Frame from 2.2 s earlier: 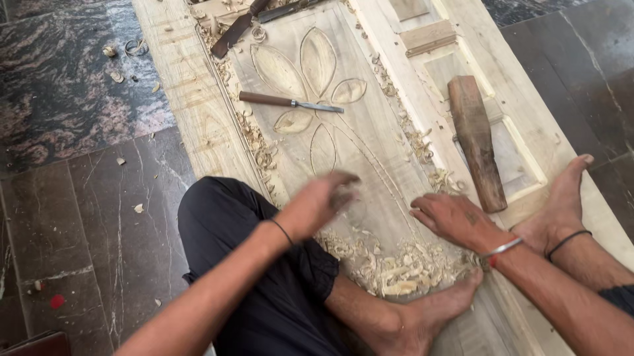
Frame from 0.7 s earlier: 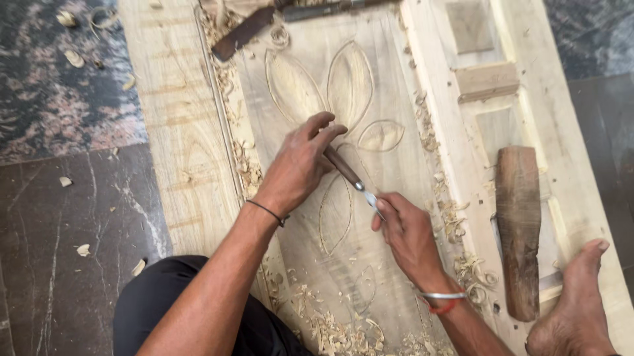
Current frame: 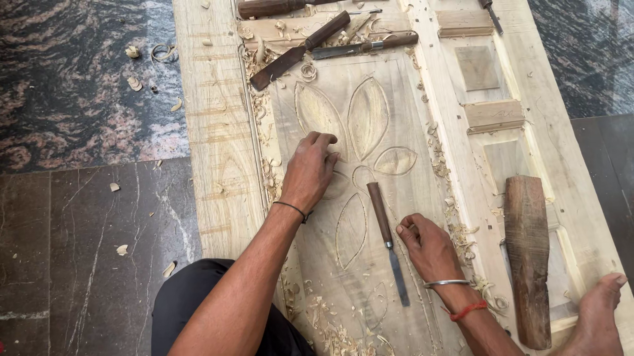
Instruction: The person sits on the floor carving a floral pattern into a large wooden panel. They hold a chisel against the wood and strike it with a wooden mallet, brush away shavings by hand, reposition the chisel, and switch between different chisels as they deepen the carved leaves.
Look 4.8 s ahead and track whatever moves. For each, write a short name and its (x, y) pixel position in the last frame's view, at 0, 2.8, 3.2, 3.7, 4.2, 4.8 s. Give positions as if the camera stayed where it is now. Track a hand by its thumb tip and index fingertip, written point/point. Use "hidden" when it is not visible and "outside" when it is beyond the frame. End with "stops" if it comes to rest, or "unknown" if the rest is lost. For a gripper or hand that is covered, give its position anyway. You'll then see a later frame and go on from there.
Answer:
long gouge with steel ferrule: (365, 46) (365, 46) (365, 46) (365, 46) (344, 115) (342, 116)
thin all-metal carving tool: (363, 12) (306, 25) (315, 54) (387, 67) (395, 81) (421, 120)
left hand: (336, 155)/(332, 142) (353, 141)/(347, 140) (347, 138)/(339, 136) (341, 132)/(334, 131) (332, 125)/(325, 120) (339, 127)/(331, 110)
right hand: (401, 226)/(405, 227) (329, 32)/(333, 29) (335, 59)/(339, 61) (404, 74)/(410, 78) (414, 93)/(410, 97) (439, 127)/(439, 127)

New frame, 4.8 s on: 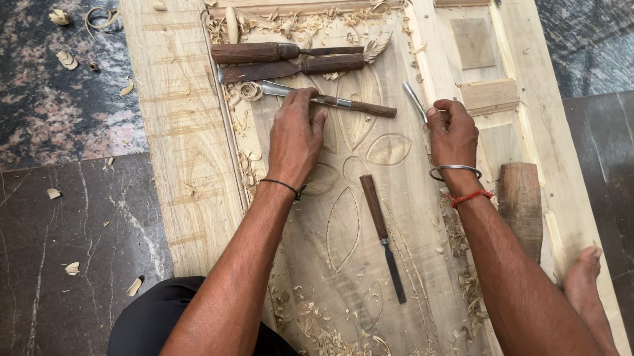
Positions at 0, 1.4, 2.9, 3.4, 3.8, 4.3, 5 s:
wooden club mallet: (521, 218) (522, 223) (556, 221) hidden hidden hidden hidden
long gouge with steel ferrule: (330, 101) (365, 153) (376, 150) (369, 154) stops
thin all-metal carving tool: (417, 105) (418, 122) stops
left hand: (324, 112)/(314, 91) (366, 159)/(364, 157) (375, 161)/(373, 160) (372, 154)/(372, 159) (374, 158)/(371, 159) (374, 158)/(372, 161) (374, 164)/(371, 165)
right hand: (432, 110)/(431, 109) (510, 230)/(528, 221) (516, 230)/(528, 229) (508, 274)/(512, 282) (505, 275)/(508, 283) (505, 276)/(507, 285) (509, 272)/(511, 282)

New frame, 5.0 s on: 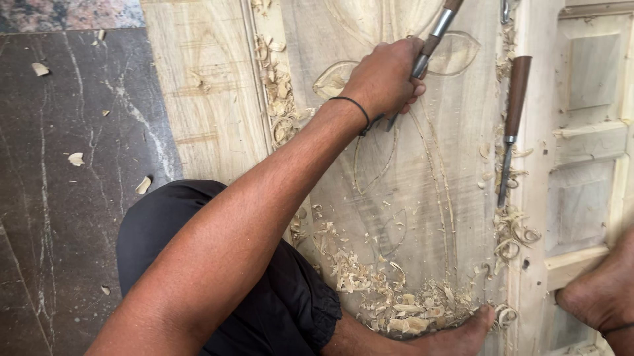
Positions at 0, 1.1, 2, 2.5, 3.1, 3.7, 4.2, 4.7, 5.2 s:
wooden club mallet: hidden outside (613, 75) (607, 74) (585, 13) (615, 78) (617, 50) (539, 24) (515, 147)
long gouge with steel ferrule: (430, 44) (429, 49) (431, 60) (434, 65) (432, 74) (436, 84) (435, 88) (422, 101) (426, 25)
left hand: (420, 75)/(417, 76) (420, 87)/(417, 85) (417, 101)/(414, 99) (419, 108)/(413, 106) (417, 115)/(413, 113) (416, 120)/(415, 119) (413, 125)/(413, 123) (402, 138)/(401, 132) (417, 49)/(417, 39)
right hand: (553, 216)/(548, 227) (553, 213)/(547, 225) (553, 210)/(546, 223) (551, 206)/(545, 220) (546, 61)/(570, 46) (562, 42)/(577, 28) (568, 55)/(596, 14) (551, 72)/(592, 13) (489, 150)/(514, 135)

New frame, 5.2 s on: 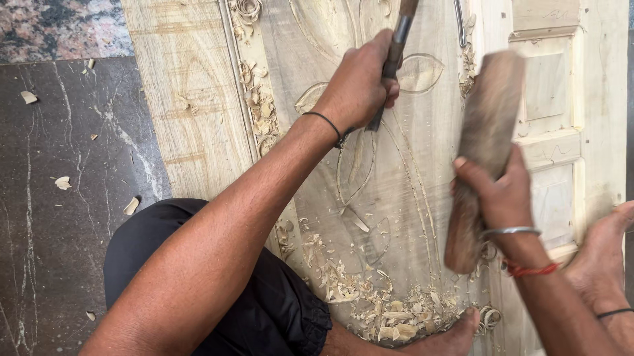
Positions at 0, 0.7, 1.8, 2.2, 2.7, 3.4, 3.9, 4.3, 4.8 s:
wooden club mallet: (484, 158) (451, 176) (609, 34) (586, 87) (576, 13) (569, 10) (564, 7) (575, 86) (578, 46)
long gouge with steel ferrule: (396, 51) (400, 68) (410, 71) (409, 71) (407, 72) (403, 74) (405, 79) (409, 83) (408, 87)
left hand: (389, 73)/(389, 64) (390, 91)/(392, 88) (395, 107)/(396, 94) (395, 106)/(400, 94) (393, 108)/(393, 95) (390, 112)/(393, 99) (394, 112)/(396, 103) (395, 115)/(398, 105) (398, 120)/(397, 115)
right hand: (461, 162)/(483, 147) (433, 186)/(460, 163) outside/(551, 210) (626, 202)/(542, 209) (624, 203)/(541, 207) (632, 202)/(543, 204) (601, 202)/(539, 206) (575, 202)/(536, 206) (546, 172)/(538, 175)

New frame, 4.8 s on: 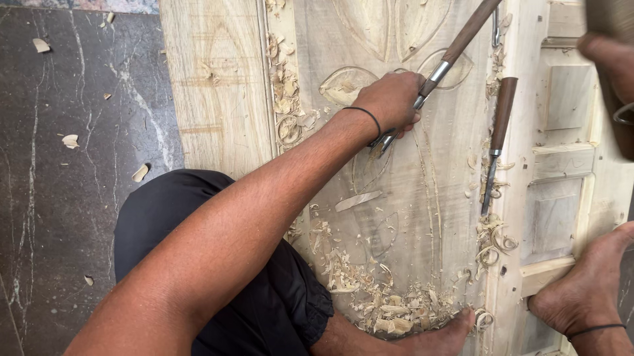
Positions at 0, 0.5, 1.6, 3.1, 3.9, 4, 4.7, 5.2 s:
wooden club mallet: (613, 59) (603, 33) (609, 43) (536, 40) (543, 47) (559, 49) (474, 186) (462, 175)
long gouge with steel ferrule: (432, 83) (432, 87) (430, 93) (422, 102) (423, 107) (423, 107) outside (402, 8)
left hand: (417, 116)/(417, 110) (414, 121)/(418, 114) (409, 126)/(414, 120) (403, 132)/(404, 123) (400, 137)/(403, 131) (398, 145)/(399, 135) (413, 22)/(402, 16) (410, 31)/(408, 28)
right hand: (562, 184)/(549, 186) (557, 84)/(592, 19) (564, 72)/(582, 46) (547, 86)/(584, 38) (537, 100)/(583, 46) (532, 104)/(575, 50) (450, 194)/(479, 191) (438, 192)/(471, 195)

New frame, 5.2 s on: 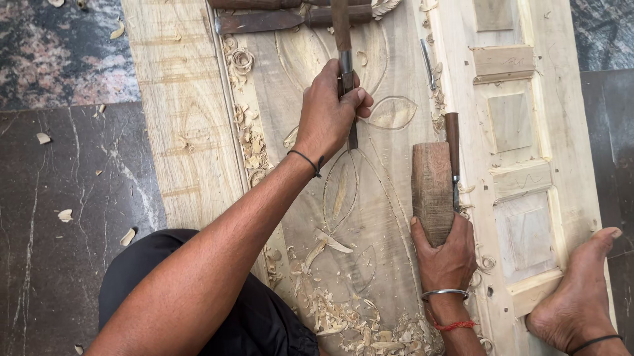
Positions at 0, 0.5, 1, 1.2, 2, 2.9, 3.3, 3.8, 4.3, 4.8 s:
wooden club mallet: (434, 203) (433, 199) (433, 198) (433, 197) (432, 198) (432, 198) (435, 196) (435, 193) (428, 192) (433, 229)
long gouge with steel ferrule: (347, 71) (348, 60) (302, 28) (304, 28) (304, 29) (327, 58) (315, 64) (299, 68) (296, 77) (296, 77)
left hand: (357, 88)/(355, 86) (357, 77)/(352, 75) (313, 30)/(314, 39) (316, 33)/(316, 41) (317, 34)/(315, 41) (330, 71)/(333, 62) (307, 75)/(310, 64) (295, 65)/(302, 49) (342, 179)/(336, 173) (341, 93)/(339, 90)
right hand: (414, 221)/(446, 220) (413, 219)/(444, 219) (414, 218)/(446, 217) (414, 217)/(446, 216) (413, 219)/(443, 218) (413, 216)/(444, 215) (417, 213)/(449, 211) (414, 210)/(446, 210) (405, 208)/(437, 208) (454, 159)/(454, 155)

